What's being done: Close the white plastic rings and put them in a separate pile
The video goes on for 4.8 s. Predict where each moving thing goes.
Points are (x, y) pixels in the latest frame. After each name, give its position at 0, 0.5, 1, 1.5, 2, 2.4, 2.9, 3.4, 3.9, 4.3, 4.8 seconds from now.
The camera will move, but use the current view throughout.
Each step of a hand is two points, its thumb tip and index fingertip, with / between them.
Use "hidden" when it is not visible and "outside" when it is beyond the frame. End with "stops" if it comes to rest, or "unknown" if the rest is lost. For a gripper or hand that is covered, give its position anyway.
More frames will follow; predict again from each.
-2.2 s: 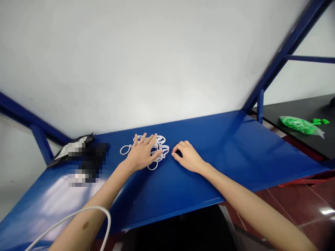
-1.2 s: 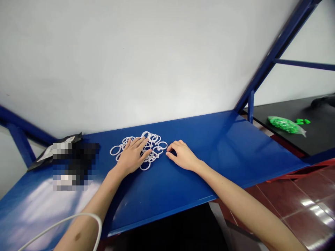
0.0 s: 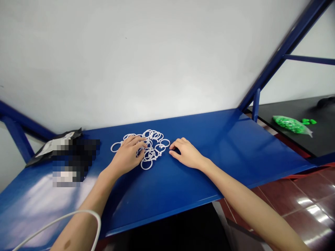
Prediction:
white plastic ring: (160, 148) (160, 148) (160, 148) (161, 149) (163, 152) (163, 154) (162, 158) (187, 141) stops
white plastic ring: (165, 143) (165, 143) (165, 143) (165, 143) (165, 143) (165, 143) (165, 143) (165, 143) (162, 149) (166, 147) (163, 150)
left hand: (144, 150)/(147, 149) (145, 147)/(146, 148) (145, 146)/(146, 147) (151, 148)/(153, 143) (158, 151)/(158, 152) (161, 153)/(163, 151) (162, 156)/(165, 159) (156, 154)/(161, 151) (158, 156)/(163, 152) (158, 156)/(162, 151) (160, 154)/(163, 151)
right hand: (170, 151)/(170, 151) (170, 152)/(170, 151) (170, 149)/(167, 140) (166, 151)/(165, 151) (167, 150)/(164, 148) (166, 153)/(163, 154) (165, 158)/(166, 164) (181, 141)/(182, 139) (165, 157)/(164, 154) (166, 152)/(166, 152) (165, 154)/(163, 154)

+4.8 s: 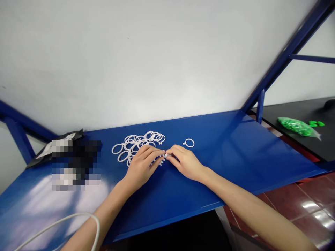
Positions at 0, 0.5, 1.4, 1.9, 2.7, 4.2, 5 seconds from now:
white plastic ring: (166, 155) (164, 158) (165, 161) (164, 157) (189, 143) stops
white plastic ring: hidden hidden hidden hidden hidden (166, 160) (186, 138)
left hand: (162, 157)/(165, 154) (159, 158)/(166, 160) (161, 161)/(167, 165) (161, 157)/(167, 157) (159, 163)/(159, 163) (165, 162)/(168, 162) (163, 160)/(163, 159)
right hand: (167, 157)/(165, 157) (167, 159)/(166, 161) (168, 161)/(169, 166) (167, 158)/(167, 159) (186, 143)/(189, 142) (169, 161)/(169, 166) (185, 141)/(186, 140)

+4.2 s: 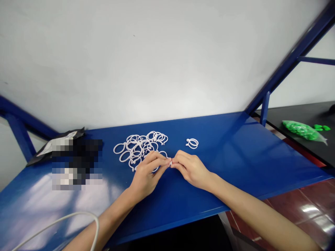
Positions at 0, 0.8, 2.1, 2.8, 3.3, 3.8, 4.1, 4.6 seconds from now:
white plastic ring: (170, 162) (190, 139) (187, 136) stops
white plastic ring: hidden hidden (169, 159) (173, 151) (188, 144) stops
left hand: (168, 163)/(171, 164) (165, 161)/(165, 160) (166, 159)/(168, 159) (161, 155)/(166, 152) (160, 158)/(160, 158) (166, 164)/(165, 166) (165, 162)/(168, 160) (167, 162)/(169, 150)
right hand: (173, 162)/(172, 167) (188, 142)/(189, 141) (173, 159)/(170, 159) (173, 154)/(172, 153) (182, 148)/(180, 146) (169, 165)/(169, 161) (172, 161)/(172, 160) (171, 160)/(171, 159)

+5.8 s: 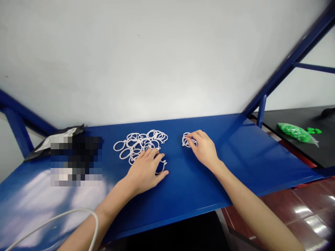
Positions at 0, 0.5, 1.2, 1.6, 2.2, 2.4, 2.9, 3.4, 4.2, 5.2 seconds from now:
white plastic ring: (187, 140) (181, 138) stops
white plastic ring: (160, 167) (163, 161) (166, 162) (179, 141) (182, 143) stops
white plastic ring: hidden hidden hidden hidden (165, 157) (166, 156) (171, 151) (170, 152) (175, 146) (184, 144)
white plastic ring: hidden hidden hidden hidden hidden (160, 160) (163, 157) (167, 153) (158, 145) (164, 160)
left hand: (166, 170)/(165, 156) (165, 165)/(166, 155) (169, 167)/(171, 158) (154, 153)/(154, 146) (166, 160)/(165, 162) (167, 162)/(166, 153) (162, 154)/(161, 156) (164, 158)/(164, 160) (158, 150)/(156, 152) (167, 154)/(167, 164)
right hand: (188, 138)/(186, 137) (177, 151)/(174, 147) (173, 156)/(171, 162) (184, 140)/(182, 141) (170, 157)/(167, 155) (171, 155)/(168, 155) (176, 148)/(173, 150) (176, 149)/(173, 150) (182, 143)/(179, 145) (171, 158)/(168, 153)

